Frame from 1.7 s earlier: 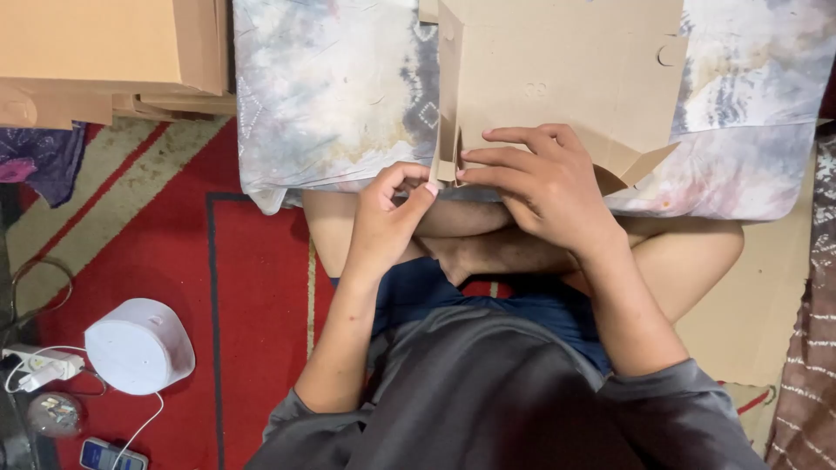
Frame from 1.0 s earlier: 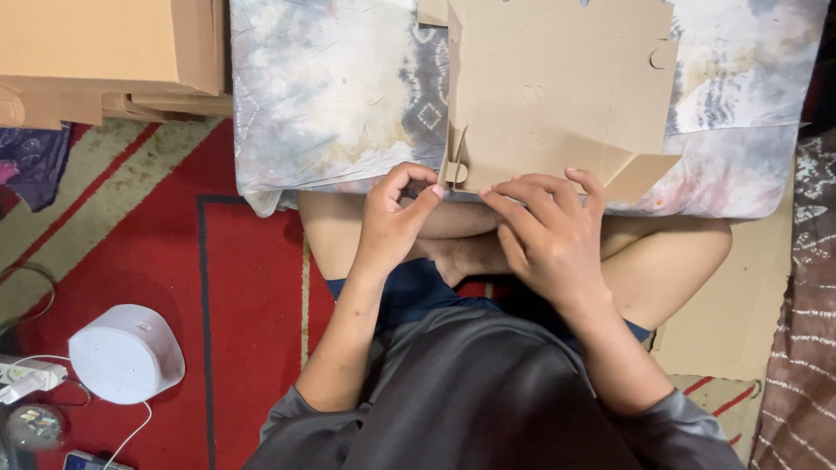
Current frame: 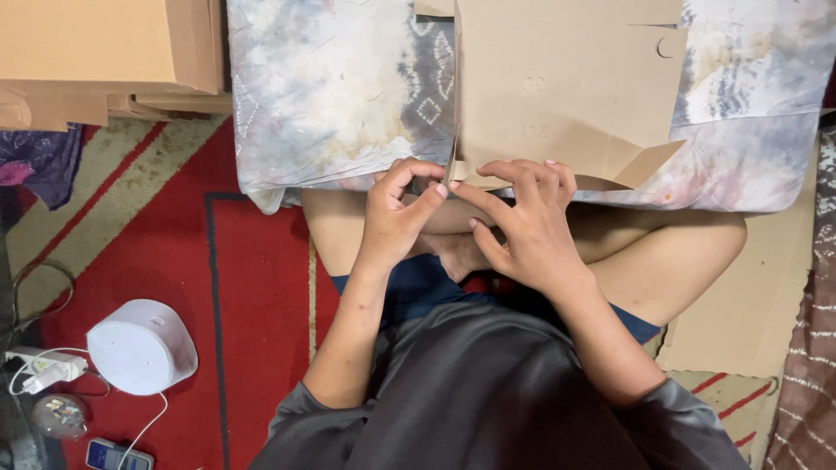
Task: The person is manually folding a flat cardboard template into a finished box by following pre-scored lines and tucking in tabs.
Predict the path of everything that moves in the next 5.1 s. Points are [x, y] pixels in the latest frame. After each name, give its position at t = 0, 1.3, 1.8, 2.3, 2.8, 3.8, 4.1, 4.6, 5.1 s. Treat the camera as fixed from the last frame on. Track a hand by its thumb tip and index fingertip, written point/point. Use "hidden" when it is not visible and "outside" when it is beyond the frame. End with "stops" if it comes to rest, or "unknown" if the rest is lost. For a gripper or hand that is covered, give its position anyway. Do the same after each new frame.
left hand: [449, 188]/[447, 176] [451, 207]/[451, 183] [464, 213]/[456, 173] [453, 216]/[455, 172] [468, 227]/[456, 169] [466, 229]/[455, 173] [460, 227]/[452, 173] stops
right hand: [473, 218]/[453, 189] [473, 215]/[451, 187] [473, 219]/[455, 174] [475, 225]/[461, 174] [473, 222]/[455, 169] stops

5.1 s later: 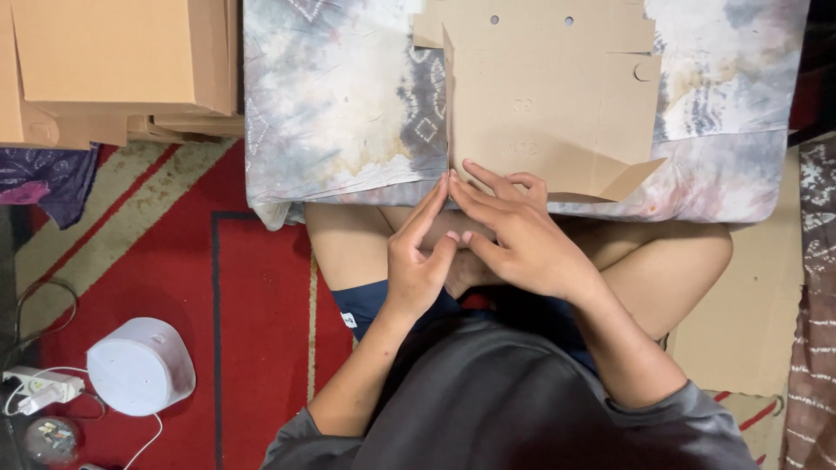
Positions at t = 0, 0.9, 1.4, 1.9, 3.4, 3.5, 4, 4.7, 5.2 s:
brown cardboard box template: [534, 101] [534, 100] [529, 101] [525, 102] [551, 102] [553, 99] [553, 98] [549, 102] [545, 101]
left hand: [457, 232]/[449, 181] [445, 235]/[445, 180] [456, 240]/[452, 181] [449, 240]/[445, 180] [468, 181]/[462, 156] [476, 183]/[463, 147] [613, 218]/[631, 200] [615, 205]/[634, 182] [592, 217]/[627, 184]
right hand: [471, 237]/[442, 185] [473, 237]/[447, 185] [476, 239]/[444, 191] [469, 231]/[442, 189] [613, 185]/[651, 135] [608, 186]/[648, 135] [624, 187]/[628, 158] [632, 192]/[648, 155] [628, 197]/[638, 161]

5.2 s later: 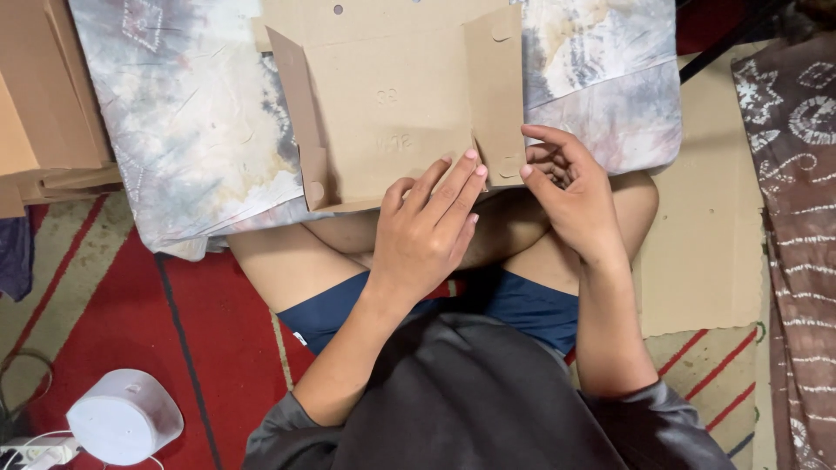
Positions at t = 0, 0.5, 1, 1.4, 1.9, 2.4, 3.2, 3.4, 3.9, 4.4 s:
left hand: [472, 204]/[487, 165] [471, 201]/[488, 164] [473, 199]/[489, 166] [473, 199]/[492, 165] [478, 210]/[495, 166] [476, 214]/[499, 170] [479, 216]/[505, 178] [478, 216]/[504, 176] [458, 244]/[474, 211] [467, 238]/[485, 202]
right hand: [524, 169]/[524, 128] [512, 169]/[511, 141] [512, 170]/[513, 142] [506, 172]/[507, 144] [507, 169]/[509, 143] [506, 170]/[507, 144] [505, 172]/[512, 148] [502, 174]/[509, 150] [515, 199]/[518, 183] [511, 192]/[510, 186]

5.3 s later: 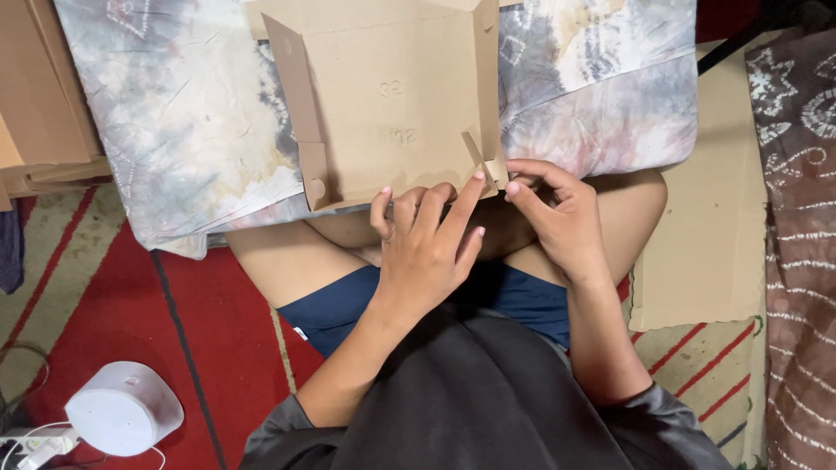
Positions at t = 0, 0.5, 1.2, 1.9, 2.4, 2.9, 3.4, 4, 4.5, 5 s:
left hand: [481, 222]/[483, 176] [486, 223]/[489, 169] [482, 222]/[493, 171] [470, 215]/[483, 169] [415, 228]/[415, 209] [317, 195]/[314, 225] [305, 193]/[306, 237] [317, 183]/[296, 220] [330, 202]/[311, 221] [333, 193]/[317, 210]
right hand: [508, 186]/[504, 167] [509, 187]/[503, 170] [507, 197]/[502, 174] [498, 214]/[492, 166] [532, 157]/[525, 148] [491, 170]/[501, 170] [492, 165]/[504, 202] [496, 165]/[508, 197] [529, 155]/[538, 160] [505, 160]/[527, 209]

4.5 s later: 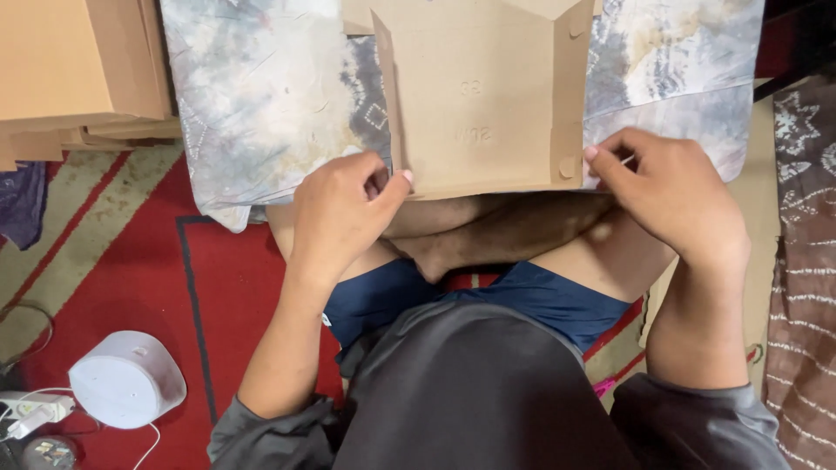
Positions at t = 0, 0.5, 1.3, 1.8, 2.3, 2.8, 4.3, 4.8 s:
left hand: [401, 179]/[377, 196] [397, 172]/[375, 188] [398, 167]/[383, 184] [411, 166]/[382, 192] [393, 176]/[377, 198] [391, 175]/[359, 198] [393, 175]/[392, 131] [389, 176]/[374, 184]
right hand: [599, 156]/[600, 163] [571, 159]/[581, 209] [562, 159]/[576, 212] [552, 152]/[584, 204] [566, 160]/[588, 203] [563, 160]/[575, 211] [572, 157]/[586, 116] [565, 165]/[587, 169]

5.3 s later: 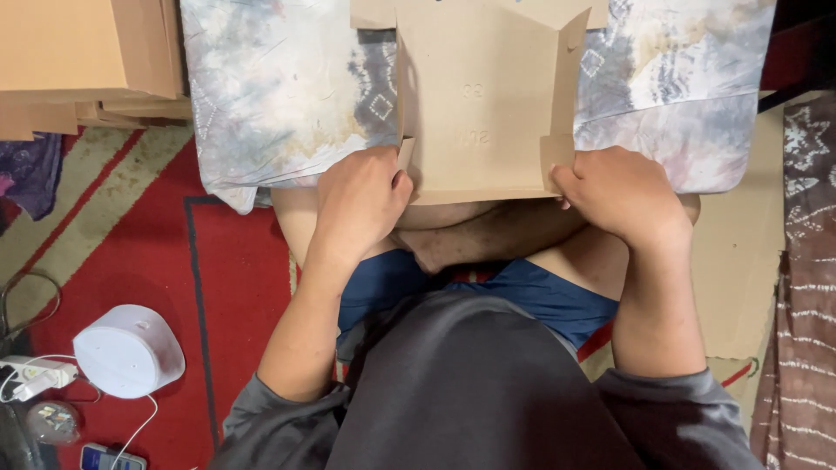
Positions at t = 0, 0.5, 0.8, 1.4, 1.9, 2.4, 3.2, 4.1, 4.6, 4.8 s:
left hand: [398, 177]/[385, 182] [396, 178]/[381, 187] [397, 183]/[380, 194] [412, 186]/[381, 198] [401, 180]/[384, 202] [402, 179]/[389, 203] [395, 182]/[370, 209] [392, 181]/[372, 210] [382, 120]/[346, 80] [393, 83]/[348, 22]
right hand: [565, 173]/[578, 211] [563, 171]/[577, 218] [562, 172]/[577, 215] [557, 164]/[574, 196] [561, 172]/[589, 188] [555, 176]/[585, 205] [567, 176]/[598, 195] [556, 183]/[584, 208] [564, 117]/[588, 106] [572, 70]/[610, 12]

